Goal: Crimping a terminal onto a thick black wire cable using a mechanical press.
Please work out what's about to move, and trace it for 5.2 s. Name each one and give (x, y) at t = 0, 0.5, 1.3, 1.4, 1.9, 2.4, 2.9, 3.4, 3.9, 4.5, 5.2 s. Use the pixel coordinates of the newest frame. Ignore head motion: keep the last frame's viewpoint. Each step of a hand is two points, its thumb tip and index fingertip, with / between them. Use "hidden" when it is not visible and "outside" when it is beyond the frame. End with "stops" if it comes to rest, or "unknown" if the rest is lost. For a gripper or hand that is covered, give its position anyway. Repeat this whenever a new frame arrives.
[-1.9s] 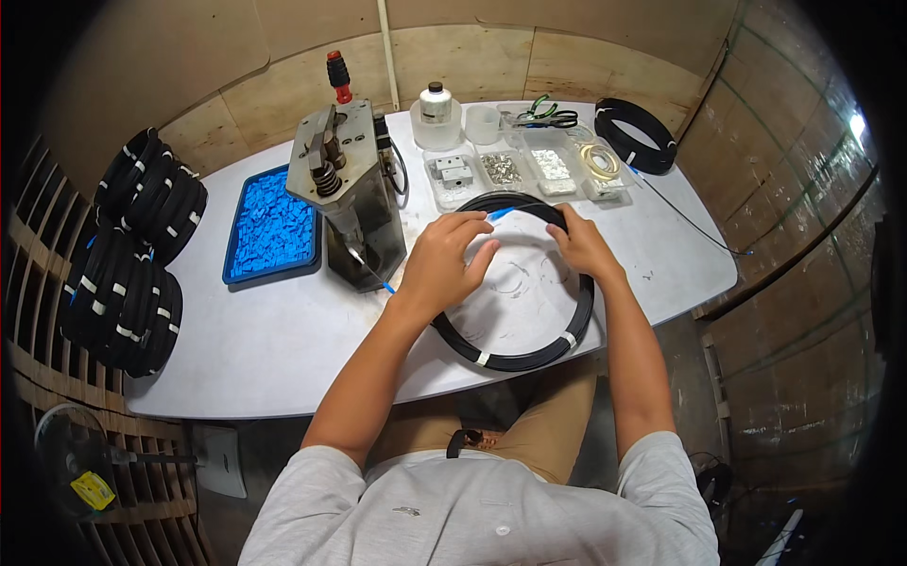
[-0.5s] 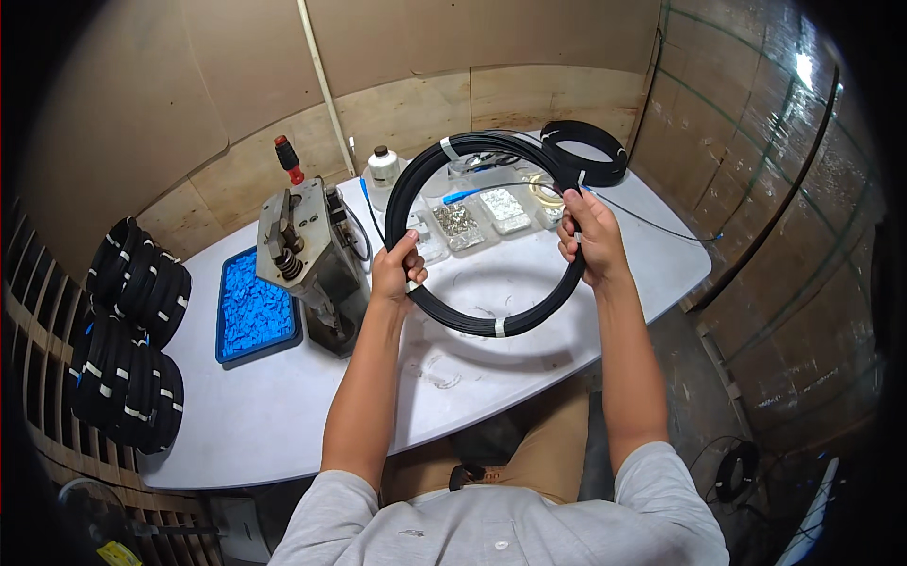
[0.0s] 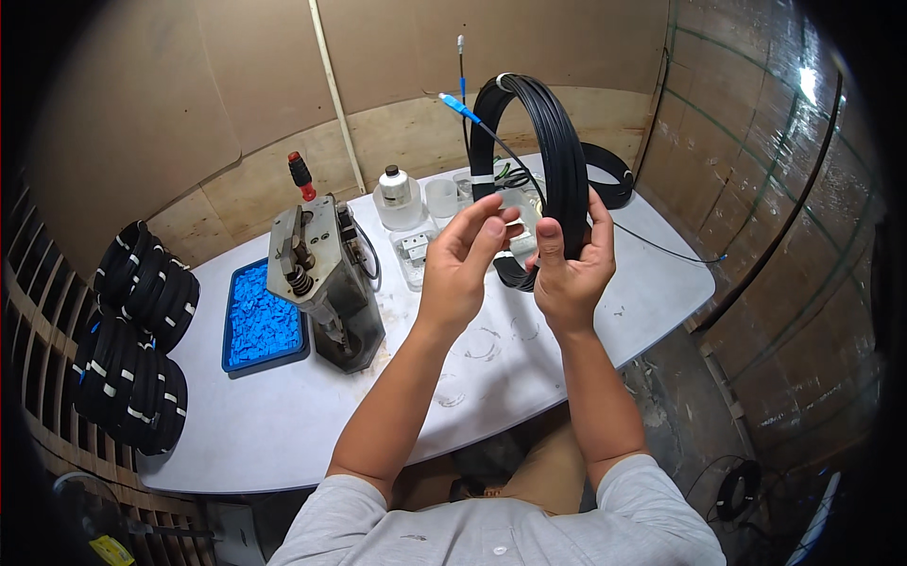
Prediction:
coiled black cable with white tape and blue connectors: (529, 184) (489, 219) (476, 236) (476, 237) (508, 249) (524, 302) (503, 302) (511, 329) stops
left hand: (494, 220)/(499, 199) (489, 197)/(505, 189) (467, 245)/(483, 224) (424, 256)/(453, 240) (443, 262)/(452, 263) (466, 285)/(458, 278) (449, 296)/(440, 299) (454, 326)/(430, 331) (446, 309)/(431, 307) (444, 308)/(427, 304) (449, 313)/(432, 311)
right hand: (546, 218)/(575, 186) (511, 267)/(549, 224) (558, 266)/(555, 252) (553, 261)/(549, 254) (584, 239)/(587, 238) (575, 246)/(560, 220) (564, 286)/(564, 284) (562, 302)/(569, 285) (566, 303)/(563, 292) (565, 304)/(566, 289) (491, 275)/(504, 260)

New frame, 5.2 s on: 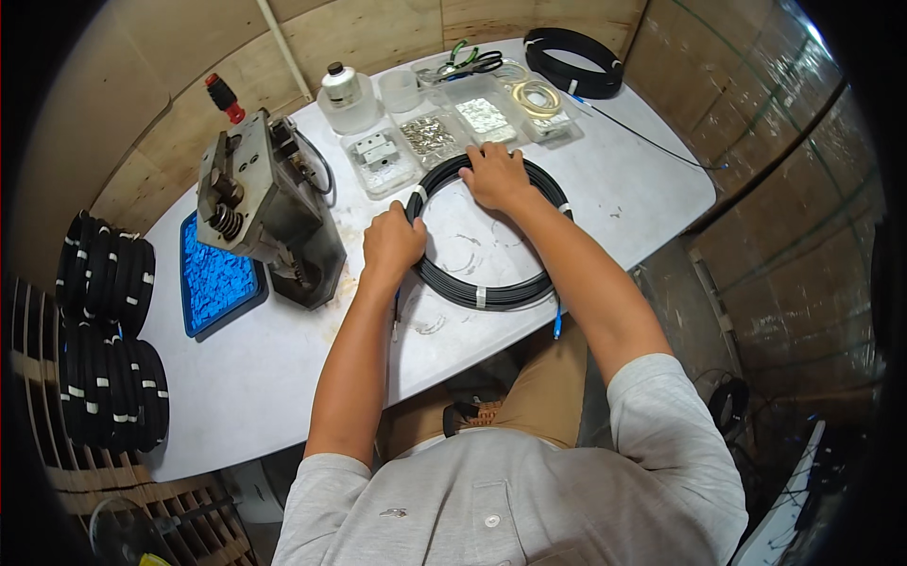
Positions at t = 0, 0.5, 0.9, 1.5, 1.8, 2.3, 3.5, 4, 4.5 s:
coiled black cable with white tape and blue connectors: (489, 231) (488, 227) (492, 230) (486, 230) (481, 235) (464, 239) (452, 240) stops
left hand: (418, 220)/(399, 220) (420, 219)/(400, 215) (398, 310)/(384, 305) (366, 304)/(361, 304) (351, 304)/(346, 299) (312, 288)/(309, 282) (301, 283)/(300, 274) stops
right hand: (463, 172)/(478, 154) (429, 213)/(409, 194) (420, 212)/(411, 205) (396, 289)/(391, 282) (383, 290)/(378, 284) (331, 278)/(338, 270) (332, 269)/(329, 262) stops

